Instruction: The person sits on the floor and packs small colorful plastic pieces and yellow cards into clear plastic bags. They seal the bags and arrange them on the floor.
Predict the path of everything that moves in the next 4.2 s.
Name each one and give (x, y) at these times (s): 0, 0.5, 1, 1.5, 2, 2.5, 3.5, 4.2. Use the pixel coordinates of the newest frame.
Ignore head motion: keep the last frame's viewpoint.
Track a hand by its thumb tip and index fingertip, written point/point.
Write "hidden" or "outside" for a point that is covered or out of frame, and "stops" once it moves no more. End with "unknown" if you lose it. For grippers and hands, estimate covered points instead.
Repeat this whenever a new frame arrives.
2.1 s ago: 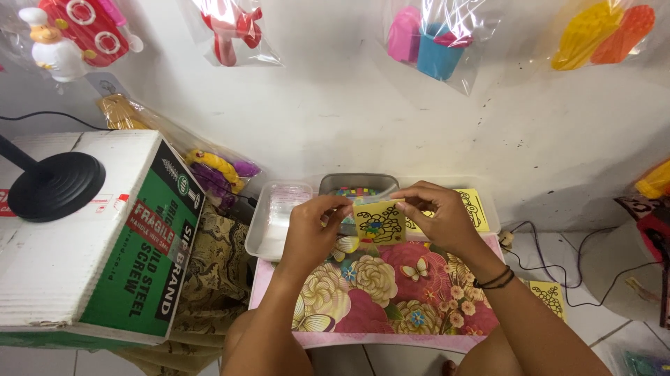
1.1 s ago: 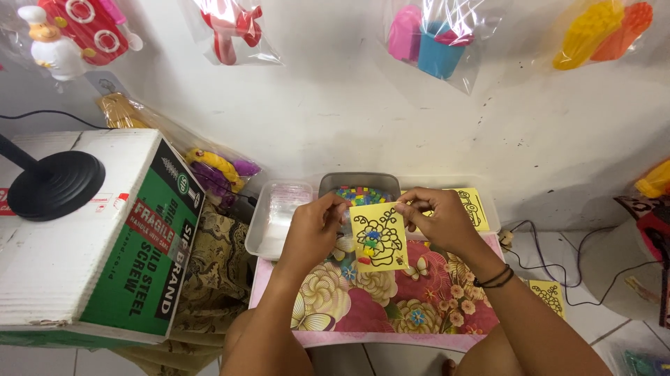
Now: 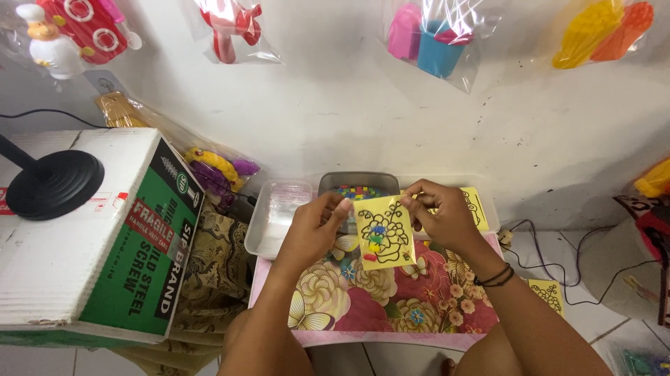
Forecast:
clear bag with yellow flower card and colorful pieces: (383, 232) (374, 242) (373, 247) (370, 240) (365, 237) (364, 234) (367, 226) (371, 214)
left hand: (350, 203)/(349, 209) (352, 225)/(355, 223) (353, 225)/(353, 224) (348, 217)/(347, 222) (346, 213)/(346, 217) (345, 212)/(346, 217) (351, 210)/(350, 206) (355, 234)/(342, 187)
right hand: (407, 198)/(402, 201) (393, 212)/(386, 197) (390, 221)/(392, 230) (383, 236)/(372, 189) (379, 252)/(353, 207) (376, 254)/(349, 211) (377, 248)/(355, 198) (387, 233)/(367, 186)

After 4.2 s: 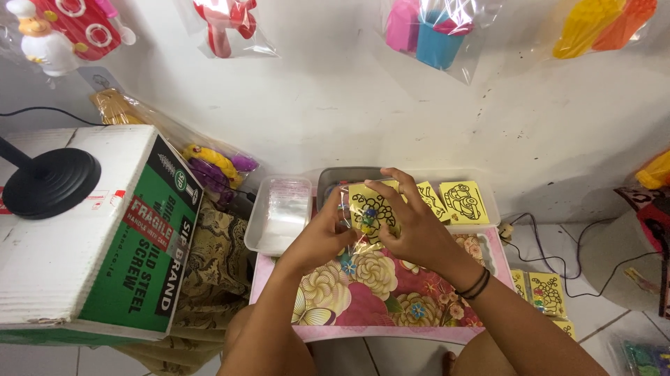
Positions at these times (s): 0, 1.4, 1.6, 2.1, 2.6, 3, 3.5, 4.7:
clear bag with yellow flower card and colorful pieces: (371, 211) (369, 210) (364, 206) (362, 205) (362, 204) (362, 205) (358, 207) (383, 221)
left hand: (355, 232)/(342, 184) (348, 226)/(347, 184) (344, 223)/(340, 183) (344, 223)/(339, 183) (341, 223)/(335, 183) (343, 224)/(336, 184) (374, 221)/(340, 187) (380, 217)/(362, 217)
right hand: (387, 230)/(367, 183) (407, 220)/(390, 161) (406, 227)/(396, 158) (399, 229)/(390, 161) (395, 228)/(387, 163) (392, 230)/(385, 165) (391, 235)/(380, 171) (402, 200)/(409, 159)

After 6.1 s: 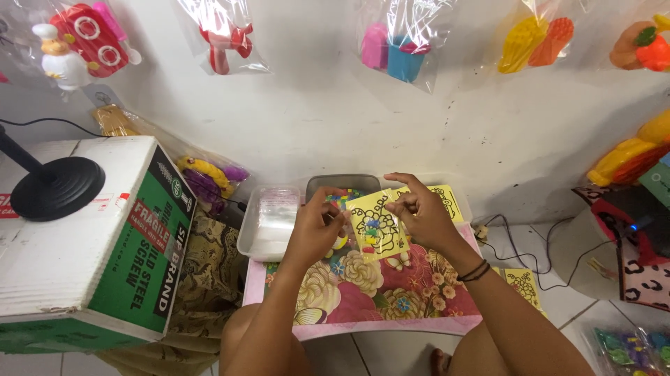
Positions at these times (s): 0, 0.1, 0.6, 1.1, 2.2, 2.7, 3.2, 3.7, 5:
clear bag with yellow flower card and colorful pieces: (378, 223) (378, 225) (472, 199) (593, 265) (563, 327) (548, 317) stops
left hand: (342, 215)/(342, 194) (341, 217)/(343, 195) (343, 219)/(345, 204) (353, 229)/(352, 217) (324, 235)/(320, 227) (322, 239)/(319, 234) (323, 240)/(319, 233) (331, 242)/(331, 234) (338, 243)/(333, 237)
right hand: (390, 205)/(387, 177) (390, 204)/(387, 174) (482, 186)/(485, 180) (591, 265)/(587, 260) (566, 347)/(576, 332) (543, 365)/(547, 356) (527, 364)/(553, 349) (481, 375)/(497, 356) outside

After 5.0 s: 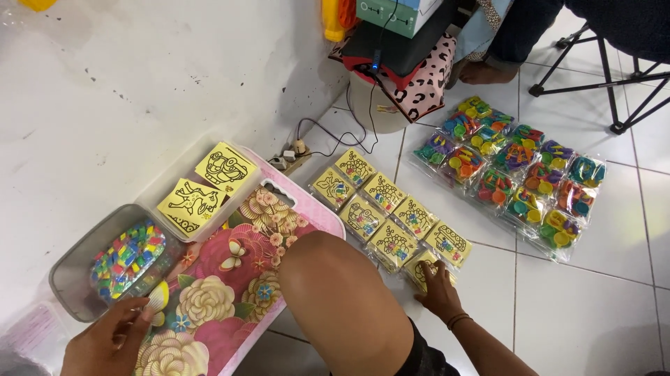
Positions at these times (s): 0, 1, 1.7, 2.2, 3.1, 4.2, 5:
left hand: (148, 317)/(142, 311) (147, 331)/(144, 322) (148, 332)/(145, 323) (152, 332)/(149, 325) (149, 340)/(144, 329) stops
right hand: (418, 297)/(422, 261) (357, 239)/(368, 206) (345, 221)/(357, 190) (334, 204)/(338, 172) (366, 190)/(363, 170) (369, 198)/(380, 168) (341, 173)/(354, 148)

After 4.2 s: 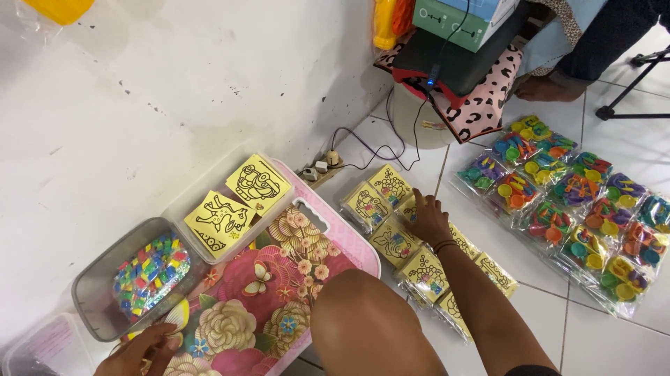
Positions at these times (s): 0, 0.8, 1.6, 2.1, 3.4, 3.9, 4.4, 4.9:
right hand: (402, 220)/(417, 189) (375, 190)/(390, 165) (373, 199)/(381, 169) (360, 226)/(355, 205) (377, 249)/(387, 230) (414, 259)/(414, 252) (420, 287)/(418, 265) (417, 292)/(416, 264)

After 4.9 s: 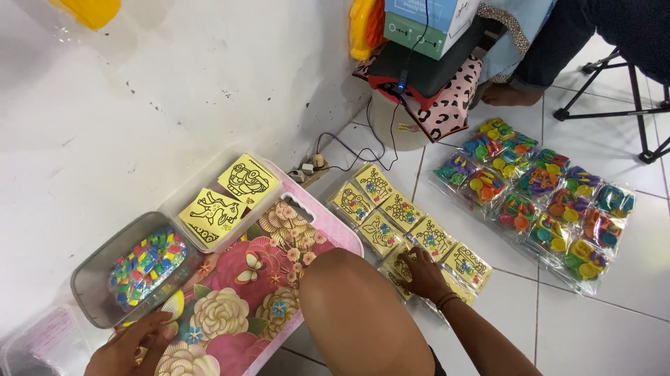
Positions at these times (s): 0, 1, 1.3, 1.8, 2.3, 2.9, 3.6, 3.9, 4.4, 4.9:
left hand: (168, 335)/(166, 326) (168, 339)/(166, 324) (166, 339)/(166, 325) (165, 340)/(164, 327) (166, 337)/(163, 324) (160, 340)/(160, 323) (87, 351)/(90, 335) (113, 343)/(125, 332) (99, 339)/(126, 350) (83, 360)/(90, 352)
right hand: (403, 281)/(400, 255) (403, 277)/(402, 250) (399, 273)/(403, 251) (395, 269)/(410, 225) (395, 266)/(411, 231) (392, 270)/(402, 235) (151, 236)/(116, 203) (151, 314)/(111, 298) (154, 328)/(135, 318) (132, 336)/(121, 329)

